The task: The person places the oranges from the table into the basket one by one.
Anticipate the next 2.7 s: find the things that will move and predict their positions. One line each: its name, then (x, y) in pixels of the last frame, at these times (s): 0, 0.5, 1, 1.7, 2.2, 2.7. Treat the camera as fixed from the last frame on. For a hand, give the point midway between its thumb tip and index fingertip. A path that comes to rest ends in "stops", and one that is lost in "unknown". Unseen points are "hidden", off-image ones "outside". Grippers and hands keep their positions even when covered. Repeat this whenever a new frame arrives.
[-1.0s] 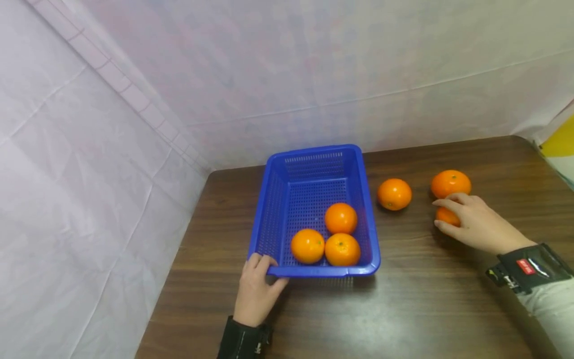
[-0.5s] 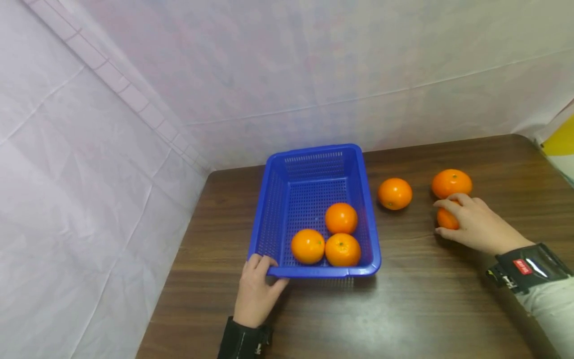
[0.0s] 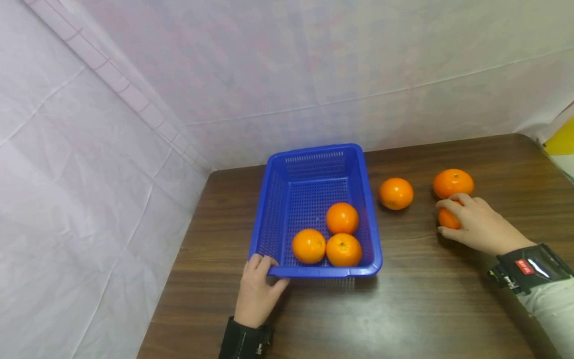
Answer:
orange: (453, 216) (450, 216) (430, 211) (394, 200) (378, 193) (359, 189)
right hand: (434, 218) (431, 217) (413, 212) (379, 204) (362, 196) (345, 192)

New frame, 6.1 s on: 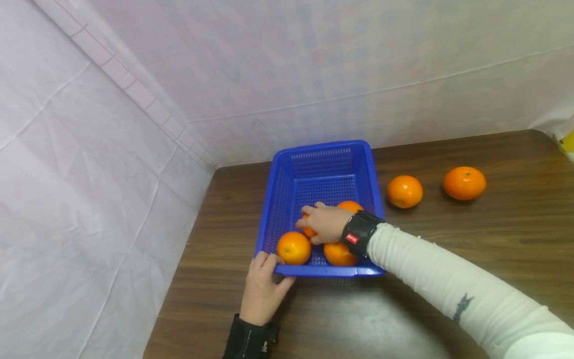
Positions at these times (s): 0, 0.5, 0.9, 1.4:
right hand: (300, 234) (299, 230) (301, 221) (302, 213)

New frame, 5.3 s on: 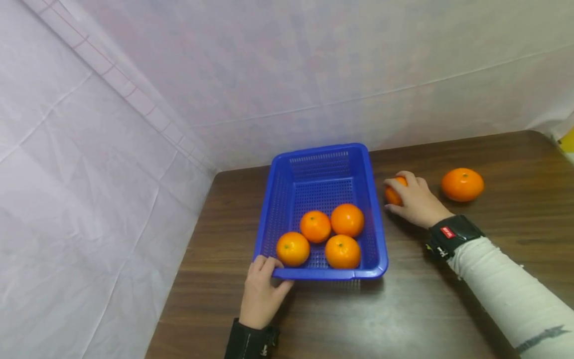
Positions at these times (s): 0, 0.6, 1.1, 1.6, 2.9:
orange: (399, 191) (399, 191) (402, 190) (400, 183) (381, 169)
right hand: (382, 194) (383, 193) (386, 192) (384, 186) (364, 174)

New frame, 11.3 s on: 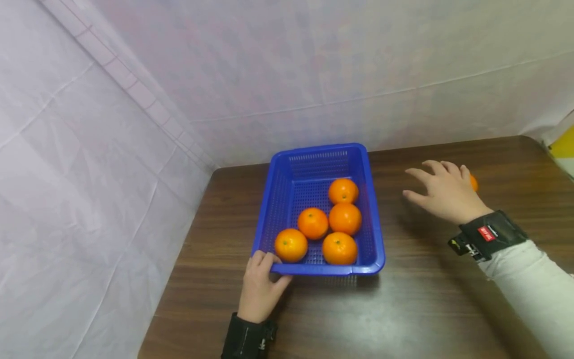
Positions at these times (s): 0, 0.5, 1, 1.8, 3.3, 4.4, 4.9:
orange: (459, 185) (459, 185) (459, 185) (454, 183) (447, 182) (397, 168) hidden
right hand: (399, 182) (420, 180) (426, 181) (430, 181) (426, 181) (378, 171) unknown

